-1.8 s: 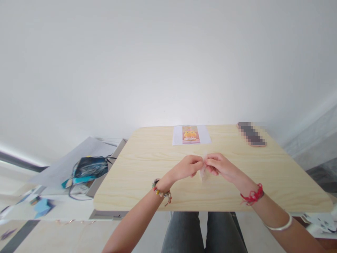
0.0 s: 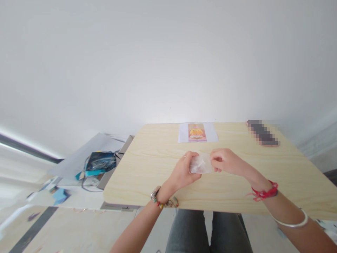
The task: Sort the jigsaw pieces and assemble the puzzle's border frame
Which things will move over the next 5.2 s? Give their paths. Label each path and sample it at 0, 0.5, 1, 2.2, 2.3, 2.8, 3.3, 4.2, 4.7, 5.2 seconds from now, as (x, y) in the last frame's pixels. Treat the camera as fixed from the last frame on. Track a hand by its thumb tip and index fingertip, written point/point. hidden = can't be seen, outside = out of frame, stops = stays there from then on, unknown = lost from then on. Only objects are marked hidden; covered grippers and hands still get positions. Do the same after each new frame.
clear plastic zip bag: (201, 164) (204, 167) (200, 157) (197, 154) (197, 154) (197, 154) (194, 151) (171, 152) (192, 171) (194, 190)
bunch of small jigsaw pieces: (195, 167) (200, 167) hidden (207, 166) (207, 166) (200, 162) stops
left hand: (198, 174)/(198, 159) (193, 173)/(199, 159) (186, 156)/(194, 151) (186, 151)/(197, 145) (185, 151)/(197, 144) (185, 151)/(199, 143) (183, 148)/(197, 140) (171, 160)/(165, 144) (190, 158)/(191, 160) (196, 170)/(194, 176)
right hand: (213, 164)/(215, 169) (205, 165)/(204, 165) (204, 155)/(201, 157) (208, 154)/(201, 154) (208, 154)/(201, 154) (206, 155)/(201, 154) (205, 157)/(202, 152) (204, 161)/(201, 159) (202, 163)/(204, 167) (200, 173)/(202, 177)

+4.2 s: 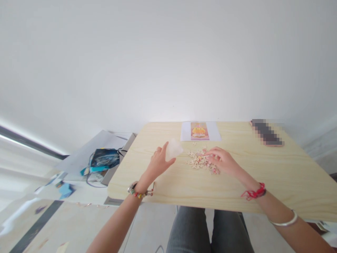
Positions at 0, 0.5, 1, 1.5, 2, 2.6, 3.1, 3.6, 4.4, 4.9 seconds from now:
clear plastic zip bag: (174, 149) (194, 167) (197, 187) (196, 182) (191, 171) (187, 168) (167, 143) (149, 136) stops
left hand: (173, 158)/(167, 142) (193, 155)/(194, 158) (198, 168)/(196, 174) (192, 163)/(191, 169) (181, 155)/(182, 160) (173, 154)/(175, 160) (165, 131)/(162, 136) (155, 125)/(151, 127) (193, 157)/(195, 154) (203, 146)/(204, 147)
right hand: (207, 159)/(204, 157) (204, 161)/(207, 165) (202, 171)/(204, 175) (206, 165)/(209, 170) (198, 182)/(196, 177) (198, 177)/(197, 179) (212, 168)/(208, 158) (213, 159)/(209, 154) (208, 147)/(207, 149) (207, 144)/(206, 147)

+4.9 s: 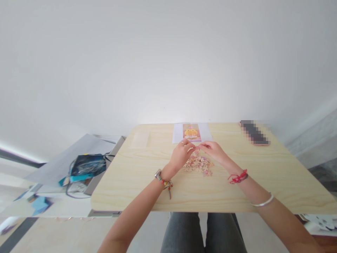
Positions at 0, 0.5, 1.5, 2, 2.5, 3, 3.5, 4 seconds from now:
reddish pink jigsaw piece: (198, 148) (200, 149) hidden hidden hidden (214, 153) stops
orange jigsaw piece: hidden hidden hidden (184, 145) (189, 150) (183, 151) (176, 149) (176, 149)
left hand: (195, 149)/(196, 150) (196, 149)/(197, 150) (173, 150)/(175, 148) (179, 148)/(182, 146) (186, 151)/(188, 152) (179, 152)/(181, 152) (173, 150)/(174, 153) (173, 150)/(175, 148)
right hand: (199, 146)/(198, 149) (203, 149)/(202, 152) (192, 147)/(192, 149) (188, 144)/(187, 147) (193, 148)/(195, 154) (187, 152)/(186, 154) (178, 149)/(180, 152) (215, 152)/(214, 155)

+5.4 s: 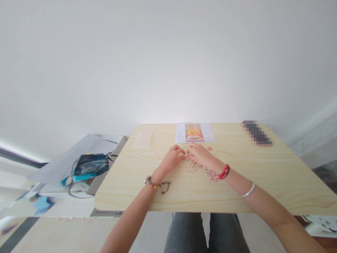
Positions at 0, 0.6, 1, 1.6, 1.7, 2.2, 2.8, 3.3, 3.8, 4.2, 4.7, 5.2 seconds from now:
orange-pink jigsaw piece: hidden (190, 156) (209, 149) (211, 149) (211, 149) hidden hidden hidden hidden hidden hidden hidden
pink-purple jigsaw piece: hidden hidden hidden hidden hidden hidden (184, 151) (184, 151) (202, 153) (215, 147) (211, 149) (211, 149)
left hand: (185, 156)/(186, 156) (189, 155)/(189, 162) (204, 154)/(205, 153) (209, 148)/(208, 150) (210, 148)/(208, 150) (178, 164)/(179, 160) (183, 156)/(183, 156) (182, 150)/(183, 155) (199, 156)/(200, 152) (212, 148)/(212, 148) (195, 147)/(195, 143) (183, 159)/(185, 156)
right hand: (187, 155)/(189, 157) (195, 155)/(194, 158) (213, 153)/(209, 154) (214, 151)/(213, 154) (215, 150)/(214, 154) (201, 159)/(199, 161) (187, 153)/(185, 155) (188, 149)/(187, 151) (205, 152)/(204, 155) (218, 147)/(217, 149) (214, 148)/(211, 149) (202, 153)/(200, 154)

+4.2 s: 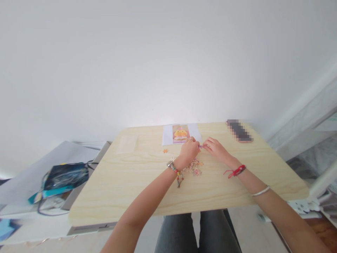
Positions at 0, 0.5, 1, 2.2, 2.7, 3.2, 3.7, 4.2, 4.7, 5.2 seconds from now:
orange-yellow jigsaw piece: hidden hidden hidden hidden hidden hidden (193, 153) (176, 151) (165, 151) hidden
left hand: (198, 148)/(199, 148) (181, 148)/(182, 144) (170, 162)/(172, 159) (193, 148)/(193, 148) (187, 152)/(189, 150) (189, 158)/(190, 160) (189, 155)/(191, 154) (173, 153)/(174, 152) (162, 152)/(162, 154) (170, 162)/(172, 160)
right hand: (204, 146)/(203, 149) (201, 148)/(198, 149) (189, 154)/(188, 155) (200, 147)/(199, 150) (203, 148)/(201, 150) (192, 160)/(193, 162) (194, 151)/(194, 156) (179, 150)/(179, 153) (169, 149)/(170, 151) (176, 160)/(176, 160)

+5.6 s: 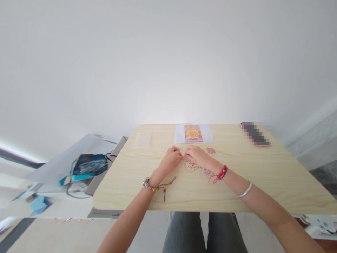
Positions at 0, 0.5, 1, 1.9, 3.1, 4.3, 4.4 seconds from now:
pale yellow jigsaw piece: (184, 157) (183, 151) (177, 149) hidden hidden hidden hidden
orange-yellow jigsaw piece: hidden hidden hidden (185, 160) (179, 150) stops
left hand: (181, 156)/(182, 159) (180, 151)/(181, 154) (174, 148)/(175, 150) (182, 160)/(184, 161) (177, 151)/(177, 152) (178, 163)/(180, 166) (177, 162)/(179, 164)
right hand: (185, 157)/(187, 160) (186, 151)/(185, 153) (180, 148)/(180, 150) (186, 162)/(189, 162) (182, 148)/(182, 151) (184, 165)/(184, 166) (184, 164)/(184, 165)

